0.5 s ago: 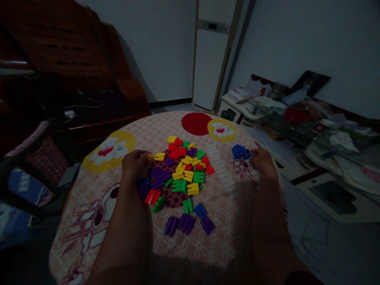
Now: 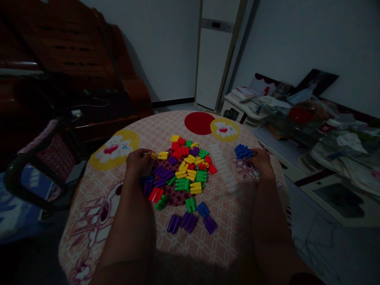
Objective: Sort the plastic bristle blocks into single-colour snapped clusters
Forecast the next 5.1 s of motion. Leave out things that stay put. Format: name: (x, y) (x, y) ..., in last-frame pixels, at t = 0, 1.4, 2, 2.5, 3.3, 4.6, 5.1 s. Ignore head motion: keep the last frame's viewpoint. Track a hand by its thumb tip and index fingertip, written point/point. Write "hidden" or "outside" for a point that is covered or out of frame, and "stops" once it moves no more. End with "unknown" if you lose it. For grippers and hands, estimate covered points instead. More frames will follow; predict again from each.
blue bristle block: (147, 182) (155, 160) (204, 158) (240, 149) (245, 157) hidden hidden
blue bristle block: (203, 210) (203, 210) (203, 210) (203, 210) (203, 210) (247, 160) (249, 158)
left hand: (150, 154)/(151, 152) (161, 162)/(157, 160) (205, 163)/(201, 154) (185, 151)/(183, 145) (158, 149)/(157, 146) (159, 158)/(159, 155) (159, 157)/(159, 155)
right hand: (250, 158)/(248, 152) (233, 145)/(231, 140) (204, 162)/(204, 157) (240, 155)/(240, 152) (247, 151)/(248, 151) (243, 163)/(242, 157) (249, 159)/(250, 158)

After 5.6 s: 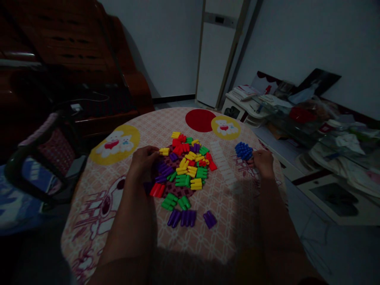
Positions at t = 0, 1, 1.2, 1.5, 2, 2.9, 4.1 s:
purple bristle block: (210, 219) (210, 219) (210, 219) (210, 219) (210, 219) (213, 181) hidden
left hand: (160, 154)/(160, 151) (150, 152)/(152, 150) stops
right hand: (253, 152)/(250, 154) (199, 184)/(196, 180) (193, 205)/(189, 201) (202, 216)/(199, 210) (217, 201)/(219, 200) (214, 182)/(211, 179) (206, 152)/(203, 147)

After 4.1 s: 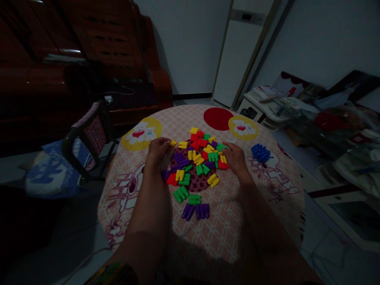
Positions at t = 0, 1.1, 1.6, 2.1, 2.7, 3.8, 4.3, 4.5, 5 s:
green bristle block: hidden hidden (239, 149) (241, 144) (232, 142) (234, 146) stops
green bristle block: hidden hidden (206, 162) (206, 162) (206, 162) (205, 164) (233, 141) (242, 141) (242, 143)
right hand: (223, 149)/(220, 144) (196, 178)/(193, 172) (237, 151)/(237, 149) (242, 148)/(241, 141) (234, 145)/(231, 139) (207, 168)/(202, 164) (235, 142)/(236, 140) (244, 140)/(247, 140) (245, 144)/(245, 140)

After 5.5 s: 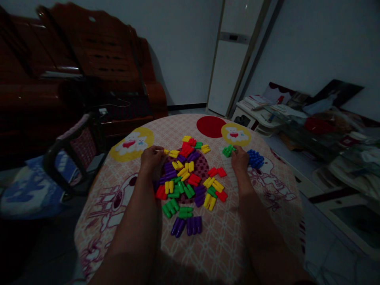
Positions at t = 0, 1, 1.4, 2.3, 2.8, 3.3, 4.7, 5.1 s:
green bristle block: (227, 152) (220, 155) (219, 155) (222, 155) (226, 153) (227, 152) hidden hidden
green bristle block: (231, 149) (223, 154) hidden hidden hidden hidden hidden hidden
green bristle block: (198, 146) (200, 143) (201, 142) (221, 151) (222, 149) (223, 149) hidden hidden
left hand: (162, 152)/(163, 150) (199, 149)/(201, 146) (197, 144)/(199, 142) (215, 152)/(217, 149) (222, 151)/(224, 148) (225, 154)/(222, 145) unknown
right hand: (233, 152)/(231, 147) (221, 156)/(221, 151) (219, 158)/(219, 153) (226, 154)/(223, 149) (230, 152)/(225, 149) (232, 151)/(227, 148) (229, 146)/(226, 146) (217, 162)/(215, 164)

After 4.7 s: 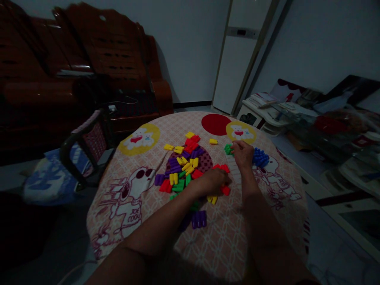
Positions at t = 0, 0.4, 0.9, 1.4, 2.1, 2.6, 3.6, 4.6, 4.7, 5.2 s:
green bristle block: (215, 186) (215, 186) (216, 168) (214, 150) (234, 152) hidden hidden hidden hidden hidden
green bristle block: hidden hidden hidden hidden hidden (179, 186) (191, 166) (225, 148) stops
right hand: (234, 143)/(230, 143) (220, 159)/(219, 161) (220, 156)/(220, 160) (219, 152)/(219, 153) (237, 155)/(235, 154) (235, 151)/(232, 151) (193, 166)/(191, 165) (225, 151)/(225, 152) (225, 151)/(226, 152) (226, 150)/(227, 149)

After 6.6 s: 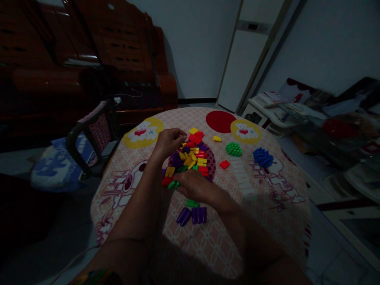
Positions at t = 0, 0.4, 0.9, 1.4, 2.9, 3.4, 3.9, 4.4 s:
green bristle block: (173, 185) (232, 147) (236, 151) hidden hidden hidden hidden hidden
green bristle block: (195, 182) (195, 182) (195, 182) (195, 182) (229, 146) hidden hidden hidden
green bristle block: hidden (195, 170) (195, 170) (195, 170) (195, 170) (195, 170) (195, 167) (201, 161)
right hand: (179, 187)/(176, 185) (235, 152)/(233, 153) (241, 155)/(238, 153) (231, 154)/(229, 155) (227, 149)/(229, 150) (207, 154)/(209, 154) (190, 171)/(196, 166) (202, 157)/(204, 159)

